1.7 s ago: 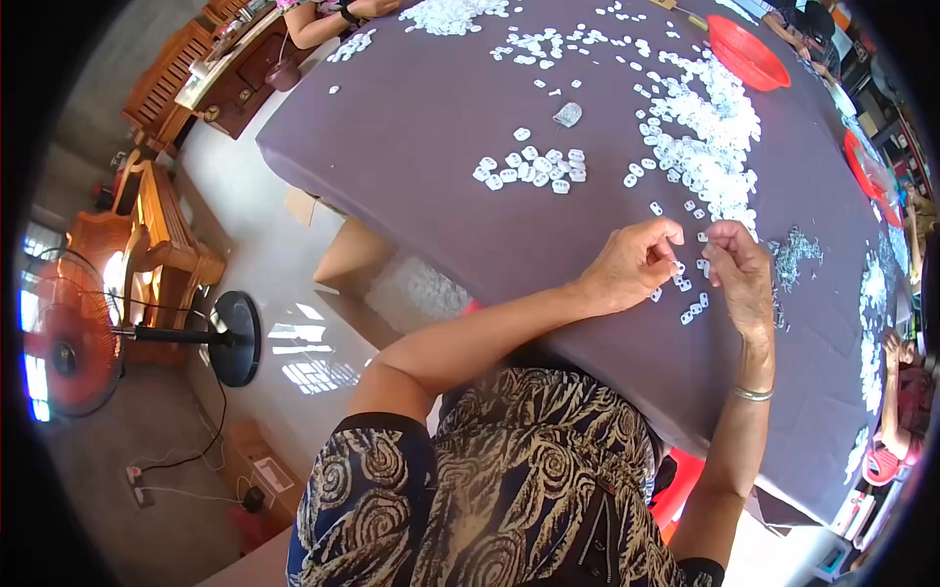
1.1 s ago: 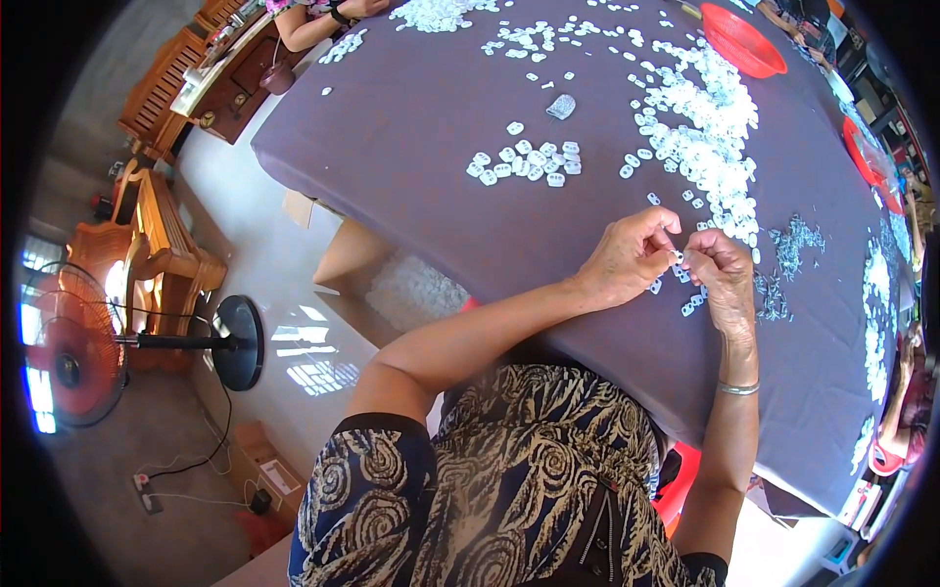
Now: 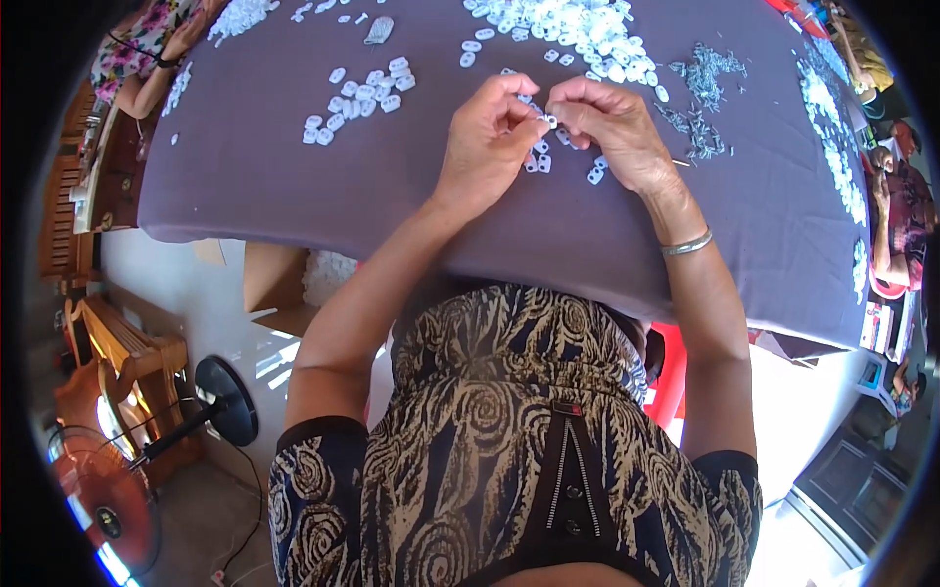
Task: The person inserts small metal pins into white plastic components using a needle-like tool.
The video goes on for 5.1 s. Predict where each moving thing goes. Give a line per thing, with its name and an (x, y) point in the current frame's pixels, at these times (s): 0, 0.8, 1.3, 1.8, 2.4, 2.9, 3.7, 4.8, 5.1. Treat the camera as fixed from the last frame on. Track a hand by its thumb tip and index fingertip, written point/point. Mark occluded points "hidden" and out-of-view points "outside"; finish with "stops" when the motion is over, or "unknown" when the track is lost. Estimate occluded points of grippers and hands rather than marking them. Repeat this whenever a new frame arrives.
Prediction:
white two-hole plastic base: (549, 122) (552, 127) (551, 126) (540, 120) (539, 126) (525, 122) (552, 139) stops
white oval plastic cover: hidden hidden hidden hidden (601, 116) (601, 118) (562, 116) (553, 124) (553, 124)
left hand: (545, 124)/(536, 93) (545, 130)/(538, 97) (545, 129)/(537, 96) (538, 126)/(522, 91) (535, 125)/(524, 95) (518, 119)/(518, 92) (545, 141)/(540, 81) stops
right hand: (558, 106)/(548, 108) (551, 110)/(545, 114) (550, 111)/(543, 110) (542, 111)/(539, 111) (595, 88)/(585, 88) (602, 114)/(605, 103) (571, 110)/(557, 106) (563, 118)/(550, 110) (563, 119)/(551, 111)

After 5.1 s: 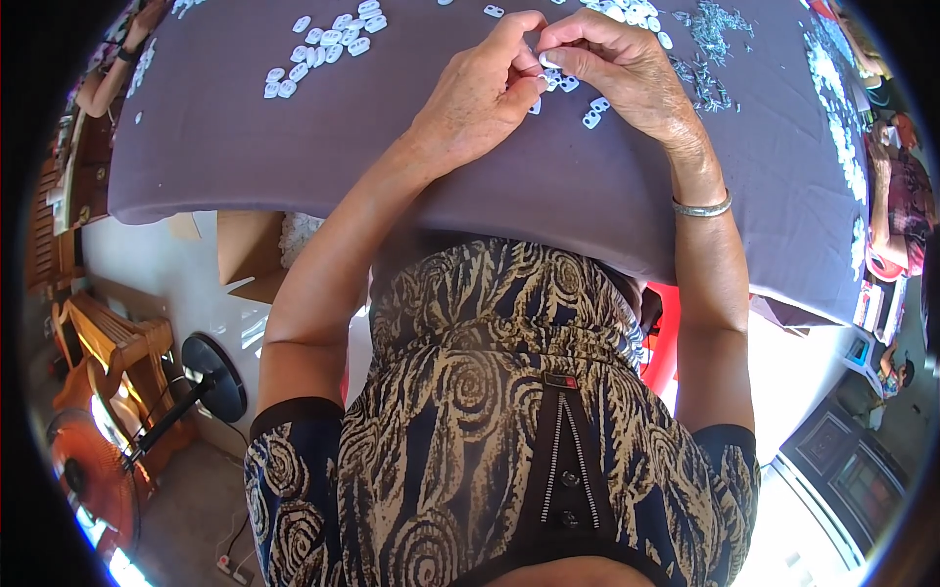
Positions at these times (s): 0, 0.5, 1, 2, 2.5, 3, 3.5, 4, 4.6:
white two-hole plastic base: (546, 81) (544, 77) (539, 56) (541, 66) (545, 74) hidden hidden hidden hidden
white oval plastic cover: (548, 59) (540, 65) (538, 53) (541, 60) (547, 71) hidden hidden hidden (344, 78)
left hand: (536, 82)/(538, 16) (536, 75)/(528, 18) (533, 65)/(512, 15) (541, 74)/(540, 26) (542, 64)/(556, 41) (530, 66)/(549, 40) (358, 18)/(363, 23) (442, 34)/(438, 24) (461, 42)/(458, 30)
right hand: (559, 55)/(545, 46) (548, 59)/(539, 53) (544, 79)/(536, 60) (526, 81)/(532, 55) (527, 93)/(548, 73) (518, 89)/(543, 76) (636, 26)/(640, 42) (607, 35)/(610, 21) (591, 30)/(586, 12)

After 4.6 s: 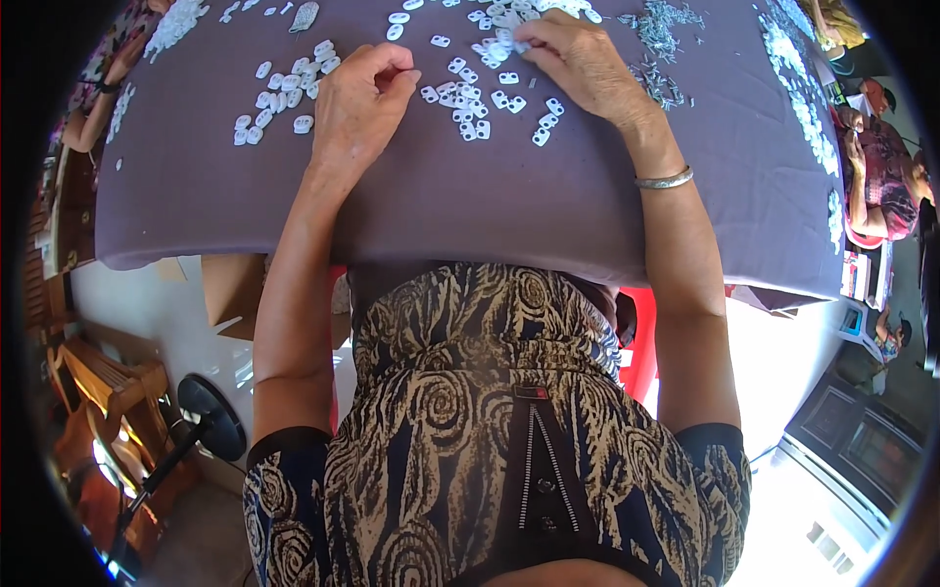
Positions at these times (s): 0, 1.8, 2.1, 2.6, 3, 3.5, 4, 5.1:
small metal pin: (532, 82) hidden hidden (538, 82) (537, 79) (528, 54) (484, 76) (478, 81)
left hand: (410, 75)/(406, 64) (474, 92)/(473, 51) (473, 85)/(470, 47) (466, 86)/(463, 43) (464, 85)/(462, 44) (478, 87)/(471, 49) (483, 93)/(476, 54) (481, 92)/(458, 49)
right hand: (534, 46)/(528, 30) (489, 86)/(482, 74) (504, 66)/(500, 54) (548, 75)/(545, 69) (544, 74)/(547, 71) (539, 49)/(527, 50) (494, 68)/(487, 69) (484, 76)/(486, 77)

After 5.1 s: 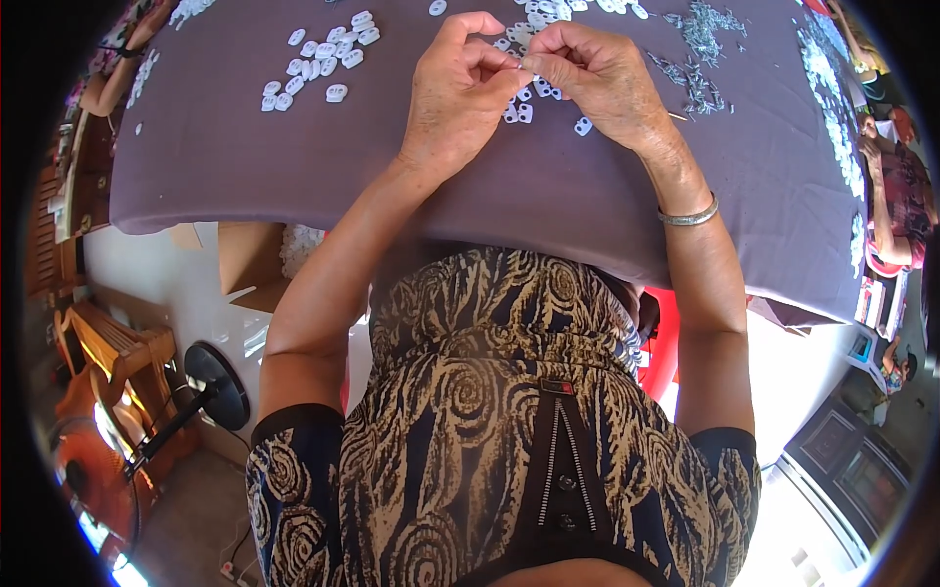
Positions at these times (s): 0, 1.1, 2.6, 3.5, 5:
white oval plastic cover: hidden hidden (575, 42) (549, 55) (541, 57)
right hand: (530, 60)/(531, 60) (538, 65)/(533, 67) (582, 44)/(576, 32) (558, 50)/(545, 44) (543, 78)/(539, 45)

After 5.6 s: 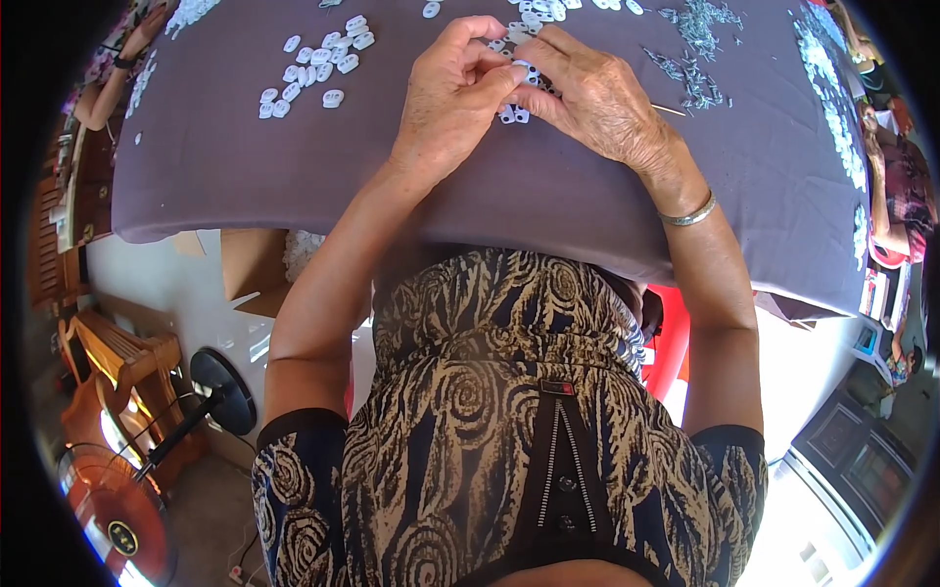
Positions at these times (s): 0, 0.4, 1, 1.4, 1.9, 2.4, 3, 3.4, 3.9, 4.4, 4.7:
white oval plastic cover: (524, 66) (484, 55) (427, 45) (407, 52) (383, 61) (361, 71) stops
white two-hole plastic base: (559, 91) (559, 91) (559, 91) (559, 91) (556, 93) (532, 73) (529, 66) (521, 62) (513, 64) (536, 74) (537, 78)
left hand: (521, 69)/(514, 38) (517, 78)/(518, 45) (417, 38)/(425, 31) (376, 24)/(373, 12) (474, 34)/(488, 22) (531, 82)/(532, 38) (521, 77)/(515, 28) (514, 66)/(510, 24) (510, 67)/(506, 25) (527, 76)/(524, 34) (529, 81)/(524, 37)
right hand: (513, 95)/(517, 50) (507, 99)/(537, 84) (588, 30)/(594, 23) (584, 36)/(584, 31) (551, 87)/(553, 73) (544, 73)/(541, 63) (545, 69)/(537, 66) (567, 45)/(562, 45) (575, 67)/(573, 59) (545, 49)/(537, 47) (542, 51)/(533, 53)

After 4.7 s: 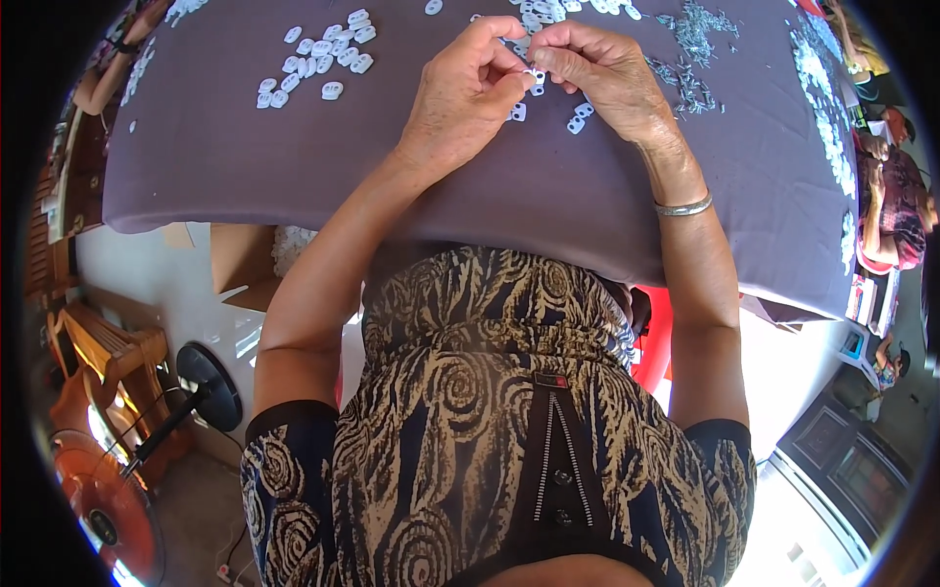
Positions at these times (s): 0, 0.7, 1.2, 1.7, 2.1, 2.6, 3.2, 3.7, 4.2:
white two-hole plastic base: (536, 76) (537, 84) (535, 83) (509, 58) (506, 53) (502, 51) (516, 60) stops
white oval plastic cover: hidden hidden hidden hidden hidden (544, 22) (522, 27) (509, 35) (510, 37)
left hand: (527, 79)/(525, 36) (531, 82)/(526, 41) (530, 85)/(518, 37) (499, 59)/(486, 19) (495, 54)/(483, 15) (496, 53)/(483, 15) (509, 63)/(501, 22) (503, 60)/(490, 15) (504, 61)/(494, 16)
right hand: (542, 50)/(533, 52) (534, 68)/(532, 62) (533, 65)/(538, 71) (549, 14)/(551, 9) (537, 34)/(540, 23) (546, 26)/(536, 13) (533, 22)/(528, 17) (521, 30)/(517, 25) (523, 34)/(518, 25)

